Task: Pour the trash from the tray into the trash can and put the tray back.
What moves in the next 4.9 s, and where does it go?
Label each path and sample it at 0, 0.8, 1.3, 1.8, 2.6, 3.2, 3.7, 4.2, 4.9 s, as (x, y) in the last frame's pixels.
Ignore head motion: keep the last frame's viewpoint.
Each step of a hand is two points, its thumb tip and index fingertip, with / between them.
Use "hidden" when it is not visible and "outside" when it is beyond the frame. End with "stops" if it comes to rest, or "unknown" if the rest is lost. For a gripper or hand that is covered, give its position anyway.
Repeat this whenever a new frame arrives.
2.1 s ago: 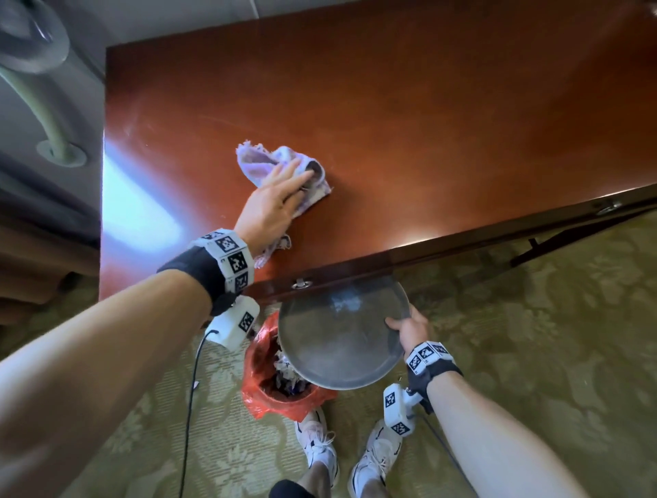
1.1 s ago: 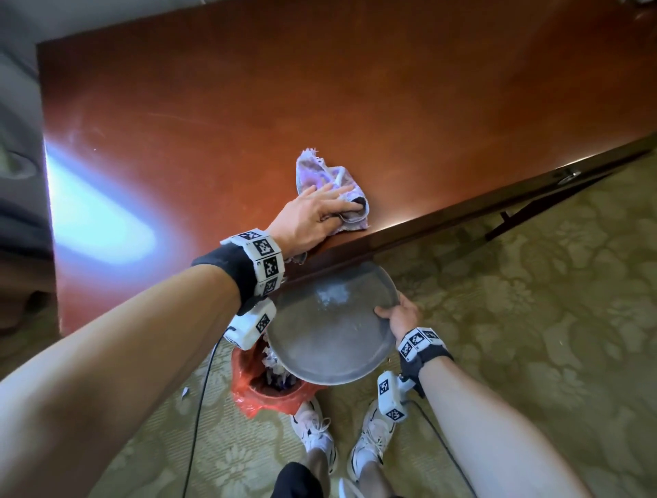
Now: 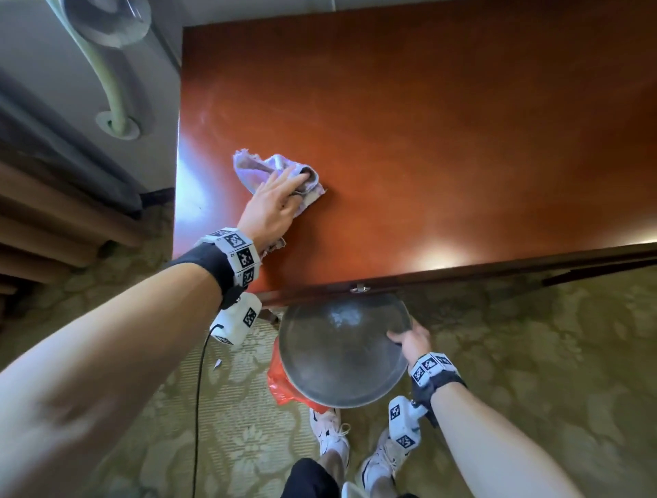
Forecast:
purple and white cloth: (277, 179) (399, 209) (370, 162) (425, 216) (359, 355) (282, 360) (270, 370) stops
large round grey tray: (345, 347) (393, 348) (407, 347) (412, 348) (383, 387) (342, 376) (332, 374) (330, 365) (334, 365)
left hand: (295, 196)/(307, 175) (400, 235)/(425, 214) (390, 178)/(393, 158) (427, 244)/(447, 228) (358, 359)/(370, 343) (284, 363)/(289, 349) (271, 374)/(277, 357) stops
right hand: (387, 335)/(394, 319) (436, 345)/(437, 328) (453, 341)/(458, 323) (455, 343)/(458, 322) (426, 379)/(423, 359) (366, 366)/(370, 353) (354, 359)/(357, 344) (353, 359)/(366, 336) (358, 366)/(358, 333)

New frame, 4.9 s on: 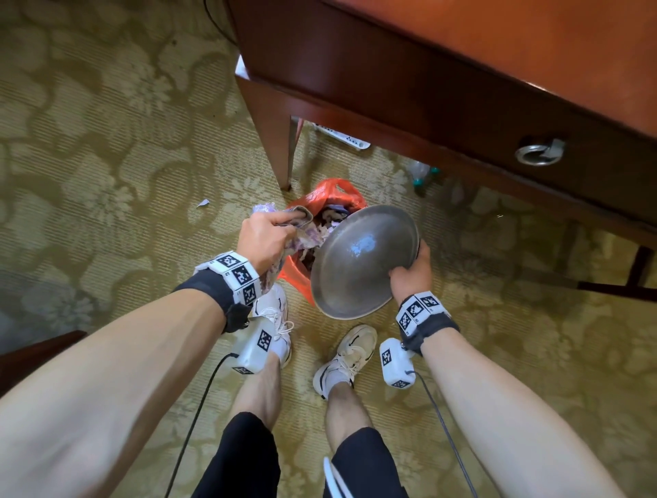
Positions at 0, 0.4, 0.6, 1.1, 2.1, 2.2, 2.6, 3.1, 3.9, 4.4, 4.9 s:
large round grey tray: (365, 262) (363, 250) (363, 250) (358, 248) (363, 246) (365, 244) (367, 246) (366, 251) (360, 250) stops
left hand: (289, 229)/(305, 214) (288, 228)/(302, 214) (284, 229)/(299, 213) (307, 220)/(306, 207) (294, 214)/(298, 208) (294, 213)/(298, 207) (297, 210)/(299, 205) (295, 212)/(301, 208) (289, 215)/(296, 207) (287, 213)/(291, 207) (286, 216)/(290, 208)
right hand: (398, 276)/(413, 239) (381, 274)/(410, 231) (388, 275)/(412, 229) (382, 267)/(401, 219) (391, 259)/(409, 211) (391, 259)/(410, 210) (394, 259)/(413, 212) (396, 262)/(415, 215) (388, 262)/(408, 215) (394, 260)/(412, 213) (390, 260)/(415, 216)

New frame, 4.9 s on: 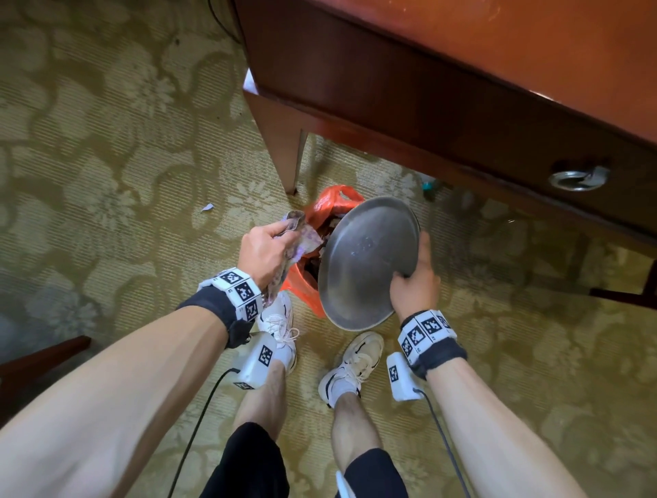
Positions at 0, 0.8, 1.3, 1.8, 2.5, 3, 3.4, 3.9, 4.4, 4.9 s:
purple and white cloth: (298, 241) (302, 241) (303, 242) (306, 243) (308, 243) (314, 249) (354, 281) outside hidden hidden
large round grey tray: (370, 264) (368, 273) (367, 269) (370, 269) (366, 273) (368, 288) (392, 334) (549, 398) outside outside
left hand: (294, 229)/(298, 220) (298, 231)/(305, 224) (299, 234)/(307, 226) (307, 232)/(312, 227) (306, 227)/(308, 224) (313, 235)/(315, 229) (357, 270)/(355, 255) outside unknown
right hand: (403, 275)/(429, 230) (407, 275)/(433, 237) (407, 275)/(433, 235) (410, 270)/(431, 231) (410, 277)/(435, 241) (421, 294)/(444, 251) (465, 372)/(498, 304) outside unknown

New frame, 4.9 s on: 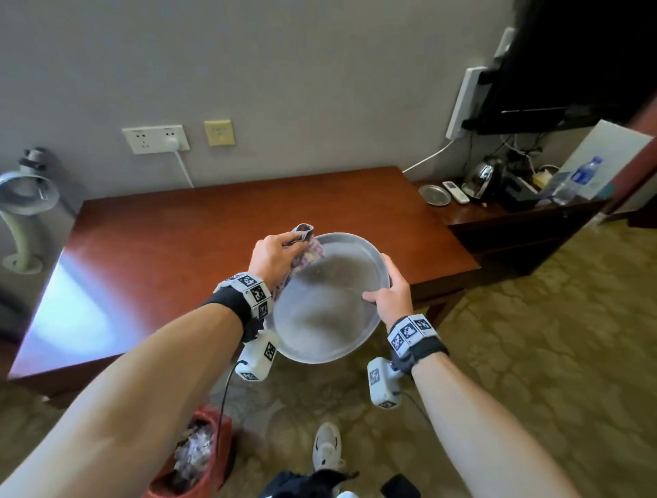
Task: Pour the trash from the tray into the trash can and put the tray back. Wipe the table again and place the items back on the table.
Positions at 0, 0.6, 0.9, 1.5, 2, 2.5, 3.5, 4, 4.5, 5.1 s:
purple and white cloth: (306, 249) (395, 211) (415, 214) (397, 217) (393, 217) (350, 226) (219, 261) (170, 263) (150, 271) (119, 269)
large round grey tray: (327, 298) (410, 239) (427, 240) (417, 254) (419, 252) (422, 239) (422, 239) hidden hidden hidden
left hand: (308, 241)/(306, 235) (396, 203)/(392, 199) (414, 205)/(411, 203) (397, 209)/(389, 207) (389, 209)/(389, 212) (348, 222)/(335, 210) (219, 276)/(203, 255) (155, 264)/(157, 260) (133, 272)/(141, 263) (83, 326)/(54, 313)
right hand: (367, 295)/(381, 257) (451, 232)/(462, 206) (467, 229)/(471, 205) (458, 240)/(459, 224) (448, 233)/(449, 220) (355, 207)/(347, 209) (235, 250)/(226, 243) (179, 257)/(170, 249) (149, 287)/(159, 273) (113, 288)/(94, 278)

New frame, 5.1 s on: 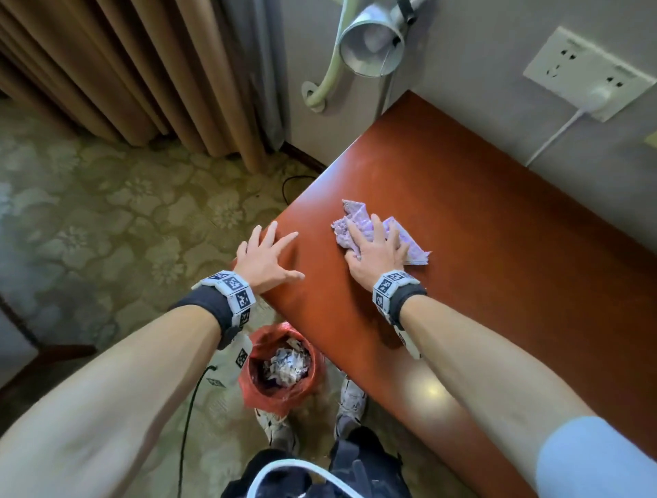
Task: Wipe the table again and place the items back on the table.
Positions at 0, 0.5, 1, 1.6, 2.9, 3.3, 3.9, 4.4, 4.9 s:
purple and white cloth: (376, 234) (404, 181) (399, 135) (323, 241) (304, 240) (356, 249) (379, 244) (326, 295) (355, 300)
left hand: (305, 275)/(296, 231) (315, 275)/(309, 215) (315, 276)/(310, 215) (296, 288)/(268, 228) (260, 298)/(241, 250) (275, 293)/(262, 245) (272, 294)/(264, 244) (268, 294)/(264, 245) (271, 294)/(273, 243)
right hand: (354, 251)/(349, 221) (397, 190)/(401, 175) (396, 146)/(402, 128) (312, 258)/(303, 240) (305, 251)/(296, 233) (344, 262)/(345, 244) (374, 257)/(379, 235) (314, 314)/(314, 289) (343, 311)/(348, 285)

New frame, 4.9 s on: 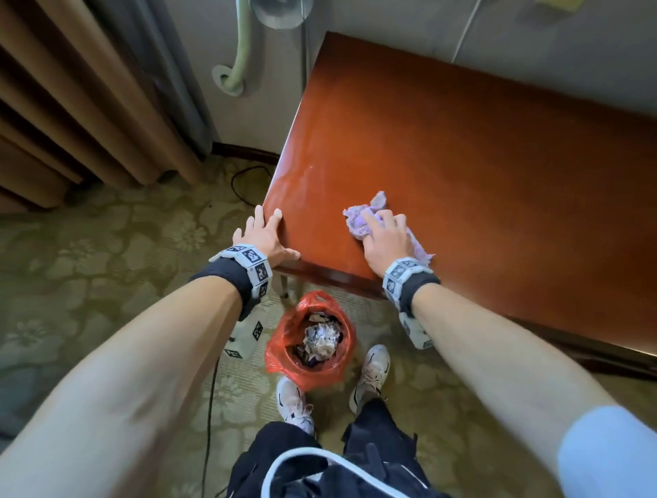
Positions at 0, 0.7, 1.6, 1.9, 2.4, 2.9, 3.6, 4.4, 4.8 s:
purple and white cloth: (376, 224) (434, 236) (446, 221) (469, 213) (377, 246) (360, 256) (413, 202) (449, 245) (353, 269)
left hand: (299, 254)/(277, 211) (326, 262)/(324, 213) (324, 260)/(320, 214) (323, 261)/(321, 215) (327, 263)/(325, 215) (326, 261)/(323, 215) (326, 261)/(323, 215) (331, 260)/(324, 216) (308, 258)/(297, 220)
right hand: (371, 237)/(363, 216) (428, 257)/(431, 240) (448, 240)/(448, 220) (459, 223)/(468, 208) (383, 263)/(379, 240) (359, 277)/(354, 257) (408, 210)/(415, 193) (440, 256)/(449, 241) (352, 289)/(351, 264)

